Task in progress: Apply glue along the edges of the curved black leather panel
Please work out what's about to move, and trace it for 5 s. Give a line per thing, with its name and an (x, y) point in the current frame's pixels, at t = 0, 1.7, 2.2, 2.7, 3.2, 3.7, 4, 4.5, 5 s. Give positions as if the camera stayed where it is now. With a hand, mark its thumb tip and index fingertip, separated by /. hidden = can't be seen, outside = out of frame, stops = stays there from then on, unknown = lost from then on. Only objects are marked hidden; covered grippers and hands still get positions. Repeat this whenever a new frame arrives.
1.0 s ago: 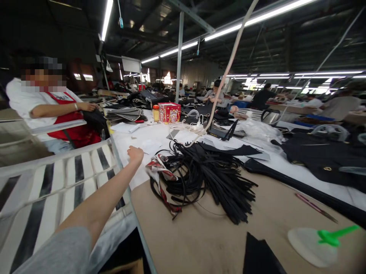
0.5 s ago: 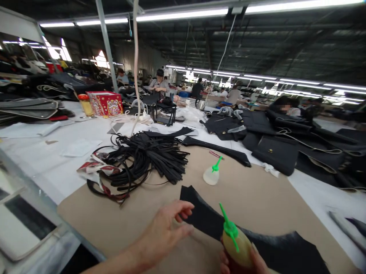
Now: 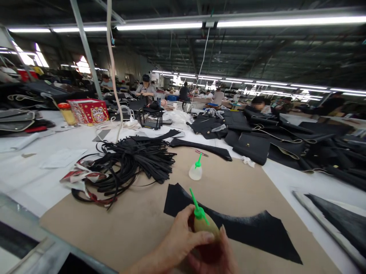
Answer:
amber glue bottle with green nozzle: (205, 227) hidden (200, 182) (200, 182) (196, 181) stops
left hand: (214, 240)/(205, 218) (173, 196)/(179, 191) stops

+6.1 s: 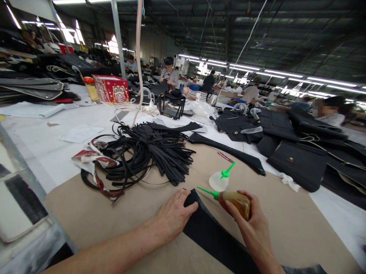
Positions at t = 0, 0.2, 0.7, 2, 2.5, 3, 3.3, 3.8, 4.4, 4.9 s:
amber glue bottle with green nozzle: (234, 203) (244, 216) (276, 261) (238, 202) (231, 203) (235, 205) (230, 209) (235, 209) (235, 213) (239, 213)
right hand: (229, 201)/(238, 193) (245, 203)/(241, 203) (283, 245)/(264, 241) (231, 199)/(242, 192) (225, 201)/(235, 193) (229, 201)/(239, 193) (225, 208)/(234, 197) (230, 207)/(238, 197) (232, 213)/(240, 200) (234, 211)/(242, 200)

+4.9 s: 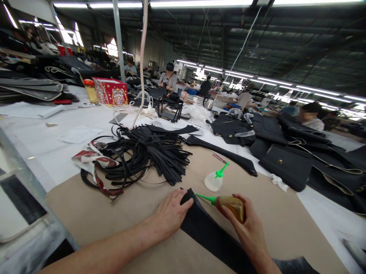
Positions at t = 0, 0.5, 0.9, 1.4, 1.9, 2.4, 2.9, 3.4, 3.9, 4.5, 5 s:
amber glue bottle with green nozzle: (230, 208) (228, 205) (225, 204) (227, 205) (224, 209) (223, 205) (253, 212) outside outside (264, 247) (244, 229)
left hand: (184, 208)/(193, 202) (184, 208)/(193, 202) (184, 208)/(192, 201) (184, 208)/(193, 201) (184, 207)/(193, 201) (184, 207)/(193, 201) (186, 208)/(194, 202) (189, 212)/(196, 209) (201, 230)/(201, 229) (196, 228)/(204, 224) (193, 224)/(201, 223)
right hand: (226, 206)/(233, 196) (223, 203)/(231, 194) (220, 203)/(228, 193) (222, 203)/(231, 194) (220, 207)/(228, 197) (219, 205)/(227, 195) (250, 207)/(254, 201) outside outside (269, 241)/(266, 230) (240, 224)/(249, 216)

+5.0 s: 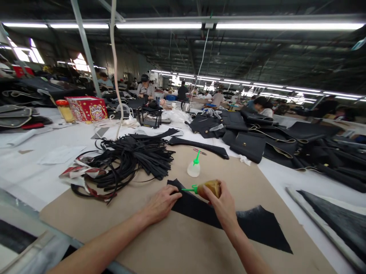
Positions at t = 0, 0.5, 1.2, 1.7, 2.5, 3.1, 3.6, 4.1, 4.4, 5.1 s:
amber glue bottle with green nozzle: (209, 190) (214, 191) (232, 197) (226, 195) (244, 201) (252, 204) (258, 208) (266, 213) (257, 210) (236, 200)
left hand: (177, 198)/(183, 197) (179, 199)/(187, 196) (177, 199)/(189, 197) (178, 202)/(191, 199) (193, 209)/(205, 208) (195, 214)/(207, 211) (195, 215)/(208, 210) (194, 215)/(208, 210) (194, 215)/(208, 210) (190, 214)/(206, 208)
right hand: (205, 186)/(213, 182) (210, 187)/(216, 182) (227, 191)/(233, 187) (221, 191)/(226, 186) (238, 197)/(242, 190) (244, 199)/(250, 194) (251, 204)/(257, 197) (258, 207)/(263, 201) (252, 207)/(256, 200) (231, 197)/(236, 191)

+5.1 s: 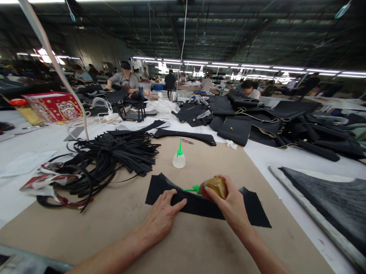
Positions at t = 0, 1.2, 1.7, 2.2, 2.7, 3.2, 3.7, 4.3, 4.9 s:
amber glue bottle with green nozzle: (213, 189) (209, 186) (214, 187) (213, 189) (217, 193) (222, 193) (213, 192) (216, 187) (227, 197)
right hand: (208, 186)/(215, 179) (202, 184)/(209, 175) (207, 185)/(215, 177) (206, 187)/(213, 178) (211, 191)/(218, 182) (214, 191)/(221, 182) (206, 192)/(213, 180) (210, 186)/(218, 176) (222, 196)/(228, 185)

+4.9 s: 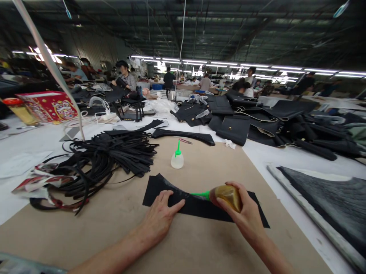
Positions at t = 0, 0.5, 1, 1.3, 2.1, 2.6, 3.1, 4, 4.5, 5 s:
amber glue bottle with green nozzle: (225, 198) (220, 199) (226, 204) (233, 203) (219, 203) (239, 201) (200, 190) (213, 195) (243, 206) (280, 219)
right hand: (220, 197)/(226, 186) (214, 199)/(220, 187) (221, 204)/(228, 191) (228, 202)/(235, 190) (215, 201)/(221, 190) (234, 198)/(240, 189) (195, 188)/(203, 179) (198, 186)/(204, 180) unknown

